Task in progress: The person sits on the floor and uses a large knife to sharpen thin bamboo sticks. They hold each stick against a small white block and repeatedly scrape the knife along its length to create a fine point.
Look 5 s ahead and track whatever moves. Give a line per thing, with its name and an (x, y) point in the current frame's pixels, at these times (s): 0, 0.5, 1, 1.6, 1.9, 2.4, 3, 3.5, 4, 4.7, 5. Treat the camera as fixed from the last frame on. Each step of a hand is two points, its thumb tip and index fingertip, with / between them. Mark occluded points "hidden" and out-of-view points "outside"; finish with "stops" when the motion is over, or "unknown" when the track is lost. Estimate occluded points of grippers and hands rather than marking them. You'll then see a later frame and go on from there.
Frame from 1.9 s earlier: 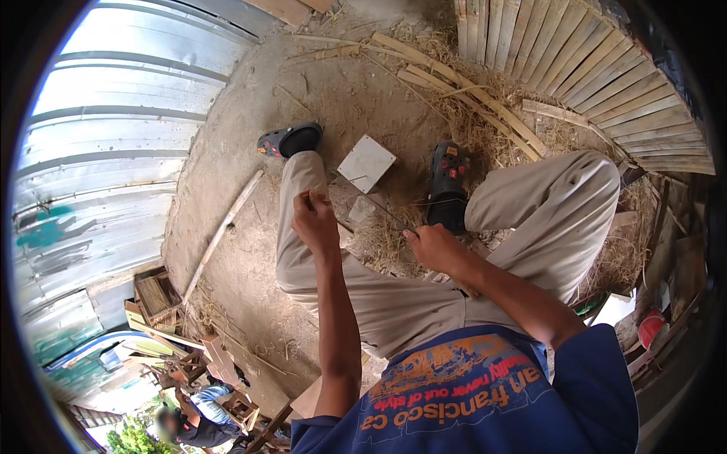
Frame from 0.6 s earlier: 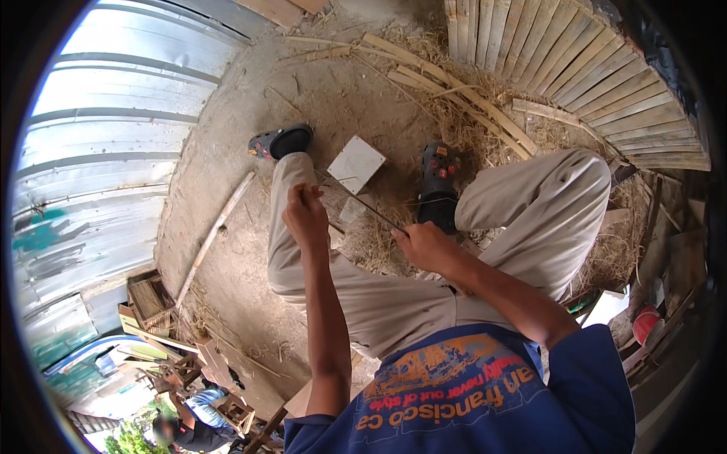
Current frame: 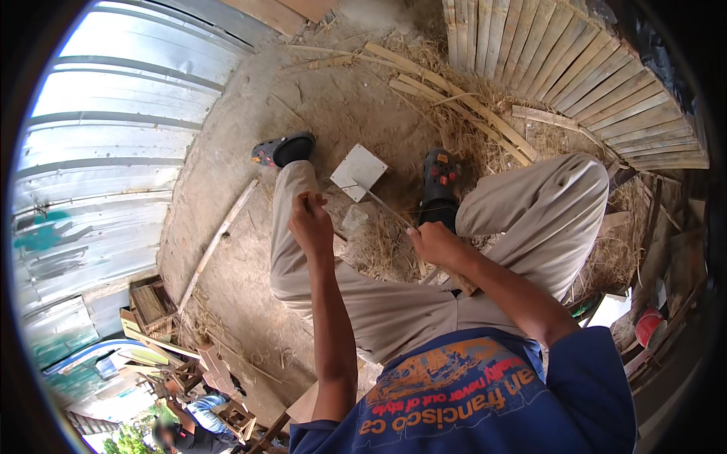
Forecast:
large knife with wooden handle: (395, 215) (395, 214) (394, 218) (375, 226) (392, 221) (394, 216) (389, 218) (382, 220) (388, 220) (398, 212) (431, 156)
thin bamboo stick: (334, 191) (332, 192) (332, 192) (332, 193) (331, 191) (329, 193) (332, 195) (330, 195) (330, 192) (330, 195) (328, 211)
left hand: (311, 197)/(312, 193) (308, 197)/(309, 196) (309, 196)/(311, 202) (308, 196)/(310, 204) (309, 192)/(312, 200) (308, 194)/(311, 203) (309, 195)/(312, 203) (306, 201)/(308, 208) (308, 195)/(310, 201) (308, 202)/(307, 200) (294, 240)/(299, 234)
right hand: (404, 233)/(419, 247) (405, 233)/(419, 247) (404, 235)/(419, 248) (400, 236)/(414, 250) (404, 235)/(419, 247) (406, 233)/(420, 247) (407, 230)/(421, 243) (399, 231)/(415, 243) (405, 232)/(420, 243) (412, 230)/(428, 240) (419, 193)/(427, 194)

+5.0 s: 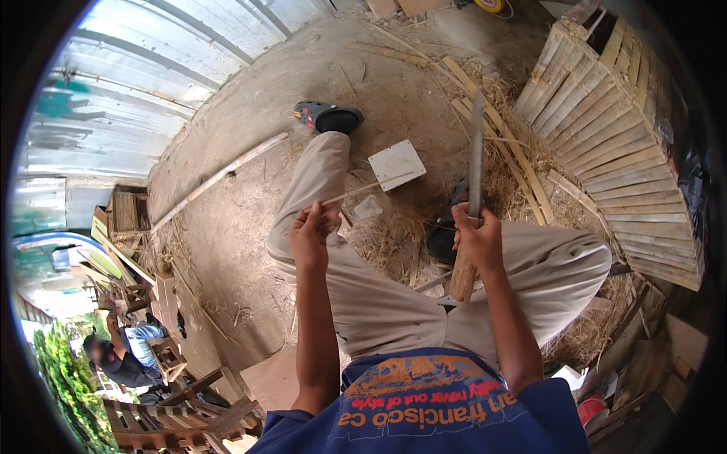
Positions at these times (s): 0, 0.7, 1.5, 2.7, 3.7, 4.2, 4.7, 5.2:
large knife with wooden handle: (476, 182) (555, 163) (514, 191) (420, 161) (389, 188) (389, 205) stops
thin bamboo stick: (359, 191) (426, 195) (421, 234) (405, 190) (368, 176) (366, 183) stops
left hand: (315, 203)/(320, 201) (340, 201)/(354, 193) (373, 211)/(380, 204) (395, 201)/(392, 191) (366, 174)/(365, 171) (355, 183)/(352, 183) stops
right hand: (454, 209)/(457, 213) (493, 196)/(503, 179) (469, 248)/(475, 231) (412, 204)/(411, 201) (400, 216)/(406, 220) (399, 219)/(404, 221) (399, 220)/(404, 224) (395, 223)/(400, 222)

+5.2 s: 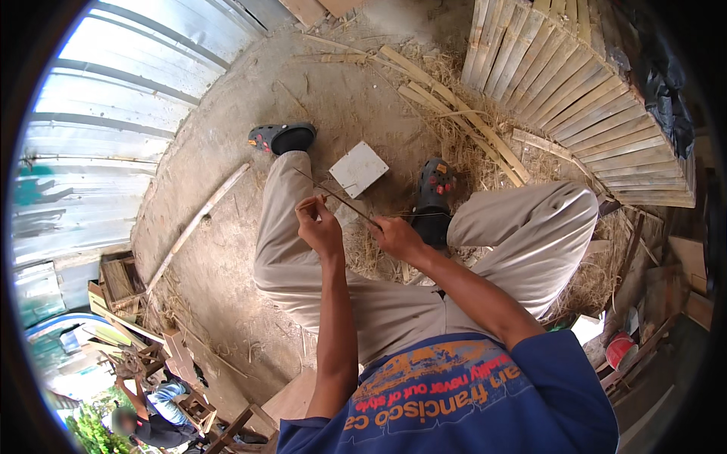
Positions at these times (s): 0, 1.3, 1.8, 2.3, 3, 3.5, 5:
large knife with wooden handle: (359, 212) (373, 200) (373, 201) (373, 202) (398, 172) (433, 129) (375, 183)
thin bamboo stick: (332, 194) (334, 187) (335, 192) (331, 189) (287, 194) (347, 199) (331, 181)
left hand: (318, 199)/(315, 201) (324, 187)/(321, 189) (326, 190)/(324, 193) (323, 189)/(321, 192) (259, 214)/(256, 214) (315, 216)/(310, 212) (319, 182)/(315, 177)
right hand: (372, 225)/(377, 222) (381, 221)/(387, 222) (383, 222)/(390, 224) (379, 224)/(387, 228) (386, 188)/(389, 196) (400, 179)/(401, 177) (386, 208)/(393, 201)

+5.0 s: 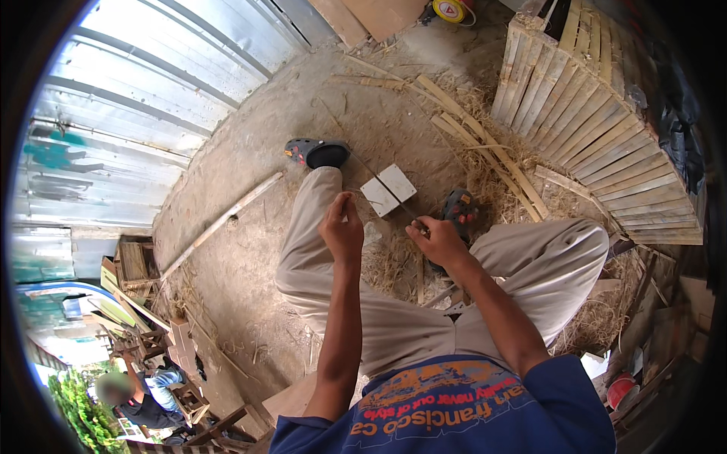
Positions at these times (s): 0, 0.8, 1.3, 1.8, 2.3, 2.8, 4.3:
large knife with wooden handle: (402, 205) (386, 227) (384, 227) (381, 224) (384, 230) (383, 229) (375, 231)
thin bamboo stick: (361, 199) (360, 214) (354, 209) (356, 206) (358, 205) (356, 207) (350, 201)
left hand: (350, 198)/(347, 194) (341, 219)/(336, 217) (335, 212)/(332, 214) (340, 204)/(338, 205) (341, 203)/(339, 204) (335, 204)/(334, 206) (337, 207)/(337, 212)
right hand: (409, 230)/(417, 225) (389, 242)/(392, 236) (391, 244)/(394, 242) (386, 244)/(388, 241) (389, 248)/(392, 245) (387, 251)/(390, 248) (386, 248)/(389, 251)

